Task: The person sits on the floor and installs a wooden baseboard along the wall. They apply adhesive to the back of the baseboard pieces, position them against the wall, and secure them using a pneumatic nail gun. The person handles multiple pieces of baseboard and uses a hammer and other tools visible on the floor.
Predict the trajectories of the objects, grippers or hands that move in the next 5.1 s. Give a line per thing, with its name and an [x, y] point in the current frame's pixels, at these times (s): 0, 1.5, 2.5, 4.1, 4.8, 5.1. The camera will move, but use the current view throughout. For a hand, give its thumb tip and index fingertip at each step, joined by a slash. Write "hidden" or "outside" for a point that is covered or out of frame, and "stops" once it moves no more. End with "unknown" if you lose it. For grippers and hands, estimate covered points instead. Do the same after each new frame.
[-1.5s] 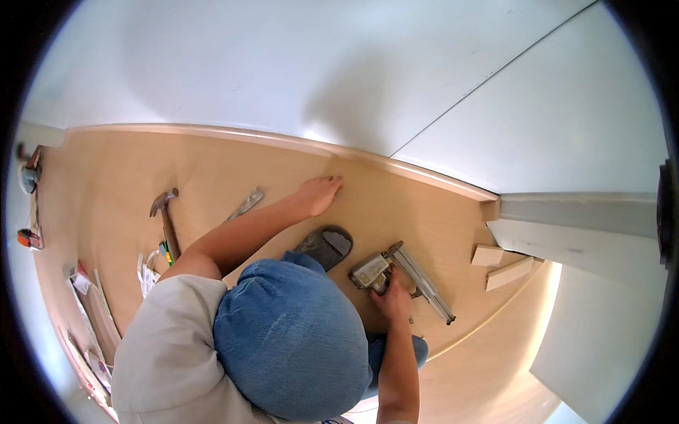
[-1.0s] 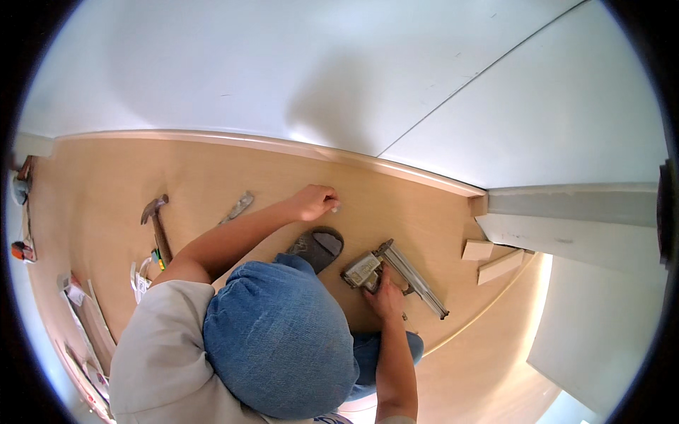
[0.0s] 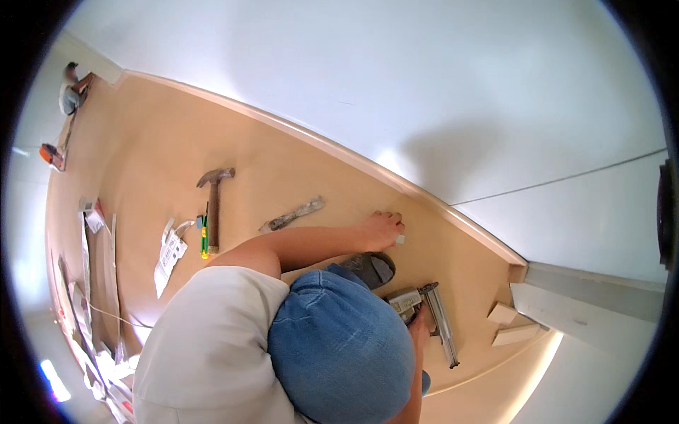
silver pneumatic nail gun: [422, 307] [468, 330] stops
left hand: [392, 244]/[396, 231] [461, 309]/[462, 298] [459, 310]/[469, 301] [438, 314]/[451, 303] [455, 309]/[463, 299] [452, 305]/[464, 297]
right hand: [398, 322]/[426, 303] [484, 355]/[484, 325] [480, 353]/[479, 325] stops

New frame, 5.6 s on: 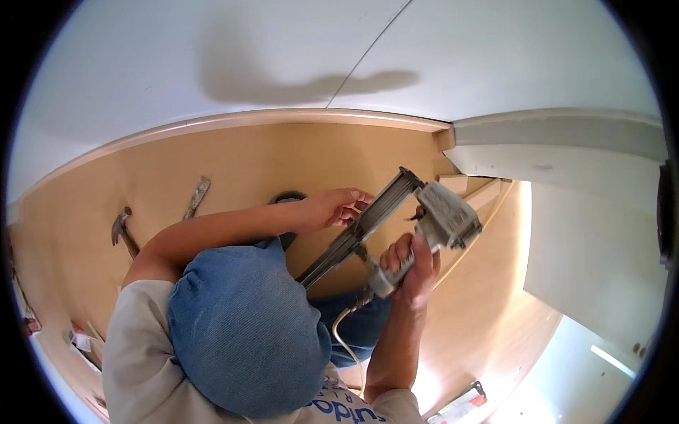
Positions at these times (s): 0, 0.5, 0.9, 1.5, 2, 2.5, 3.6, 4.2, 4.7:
silver pneumatic nail gun: [405, 225] [398, 226] [394, 227] [394, 222] [389, 221] [389, 222] [391, 222] [391, 221] [405, 224]
small strip of nails: hidden [346, 184] [364, 192] [364, 189] [364, 187] hidden [376, 188] [391, 189] [404, 189]
left hand: [358, 196]/[373, 200] [348, 192]/[359, 181] [363, 192]/[367, 189] [376, 187]/[371, 174] [365, 195]/[367, 179] [368, 191]/[367, 175] [376, 194]/[366, 188] [378, 195]/[359, 192] [354, 223]/[354, 215]
right hand: [418, 233]/[412, 228] [409, 234]/[406, 236] [406, 237]/[401, 237] [399, 233]/[396, 232] [408, 233]/[400, 219] [406, 232]/[397, 223] [412, 234]/[398, 208] [410, 234]/[399, 210] [437, 236]/[423, 212]

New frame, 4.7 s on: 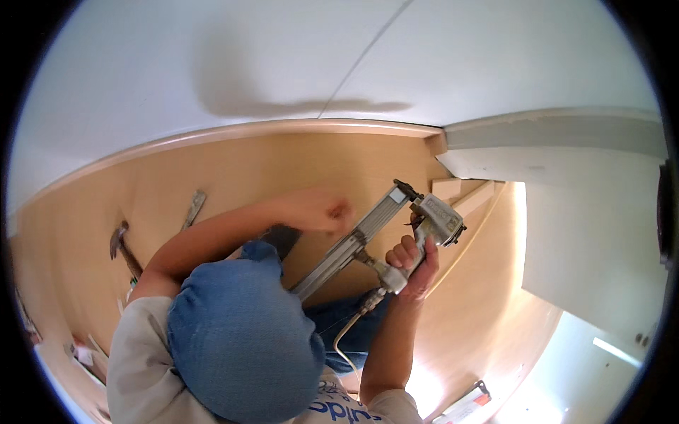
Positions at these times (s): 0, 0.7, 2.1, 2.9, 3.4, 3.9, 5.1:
silver pneumatic nail gun: [401, 229] [439, 258] [423, 244] [435, 235] [435, 235] [435, 235] [415, 240]
small strip of nails: [398, 195] [459, 223] hidden hidden hidden hidden hidden
tiny wooden baseboard piece: [437, 143] [437, 143] [437, 143] [444, 138] [445, 136] [439, 139] [452, 146]
left hand: [352, 231]/[351, 223] [360, 258]/[378, 229] [413, 157]/[405, 159] [430, 141]/[420, 152] [431, 140]/[423, 153] [399, 162]/[397, 161] [413, 144]/[432, 139]
right hand: [433, 239]/[418, 216] [459, 286]/[457, 250] [407, 253]/[431, 242] [431, 181]/[431, 181] [431, 149]/[425, 154] [427, 152]/[420, 157] [397, 254]/[421, 241]

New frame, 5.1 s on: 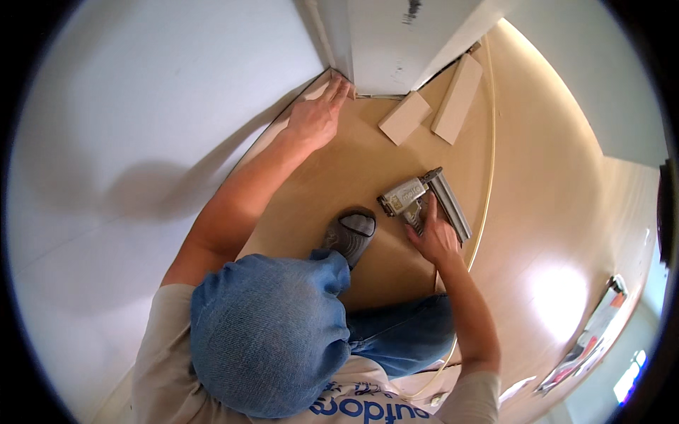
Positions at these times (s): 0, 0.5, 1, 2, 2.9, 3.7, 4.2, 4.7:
silver pneumatic nail gun: [424, 201] [363, 162] [361, 155] [345, 171] [352, 155] [348, 137] [354, 152] [438, 210]
left hand: [327, 112]/[344, 83] [322, 109]/[342, 82] [334, 114]/[347, 84] [336, 123]/[350, 89] [331, 114]/[342, 84] [331, 111]/[342, 84] [332, 109]/[342, 81] [335, 118]/[339, 88]
right hand: [412, 231]/[435, 197] [364, 189]/[366, 156] [350, 180]/[355, 152] [364, 93]/[361, 101] [346, 187]/[349, 153] [336, 170]/[341, 140] [347, 189]/[355, 151] [429, 245]/[443, 209]

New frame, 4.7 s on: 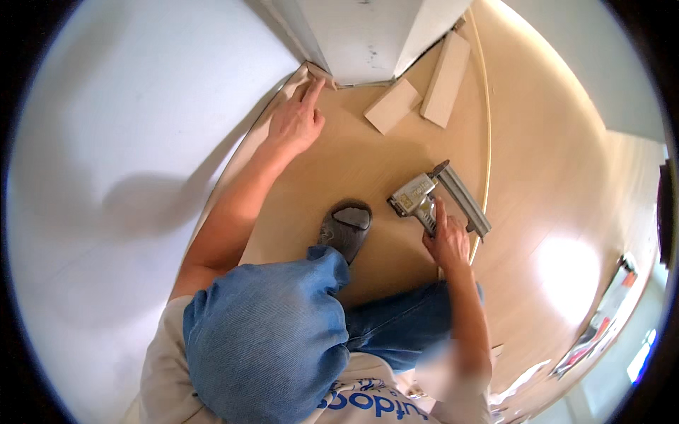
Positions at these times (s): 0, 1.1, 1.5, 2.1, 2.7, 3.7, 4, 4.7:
silver pneumatic nail gun: [435, 198] [435, 195] [429, 195] [405, 198] [405, 198] [405, 198] [405, 198] [428, 131]
short wooden baseboard piece: [392, 105] [365, 87] [363, 83] stops
left hand: [318, 113]/[319, 81] [347, 99]/[336, 101] [344, 92]/[331, 93] [342, 94]/[331, 92] [341, 96]/[330, 91] [360, 120]/[371, 96] [354, 115]/[366, 93] [352, 126]/[360, 104]
right hand: [429, 236]/[441, 197] [424, 225]/[442, 195] [426, 218]/[447, 192] [395, 83]/[404, 83] [391, 83]/[402, 85] [384, 83]/[395, 84] [413, 177]/[434, 150] [426, 152]/[414, 126]

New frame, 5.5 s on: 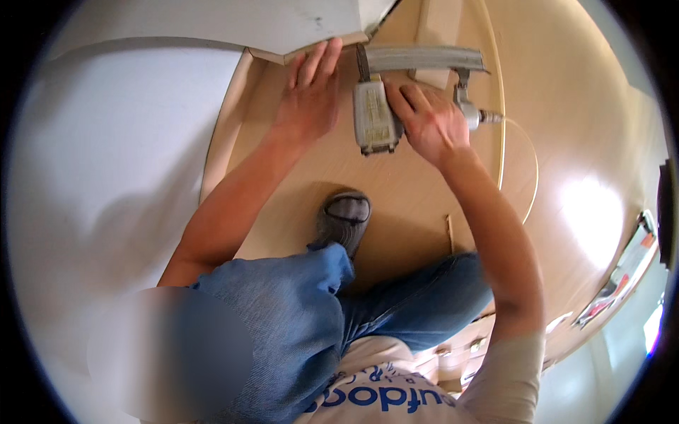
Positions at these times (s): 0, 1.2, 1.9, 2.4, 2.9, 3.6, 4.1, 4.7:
silver pneumatic nail gun: [408, 93] [425, 184] [329, 165] [401, 151] [407, 156] [373, 155] [328, 123] [328, 121]
left hand: [331, 91]/[333, 65] [305, 67]/[290, 66] [293, 199]/[324, 173] [301, 104]/[291, 97] [312, 63]/[298, 71] [311, 63]/[296, 73] [285, 55]/[294, 65] [295, 57]/[304, 71]
right hand: [410, 110]/[389, 82] [425, 202]/[417, 174] [324, 188]/[328, 151] [393, 181]/[410, 143] [393, 181]/[404, 147] [369, 168]/[368, 149] [335, 140]/[331, 116] [335, 136]/[332, 113]

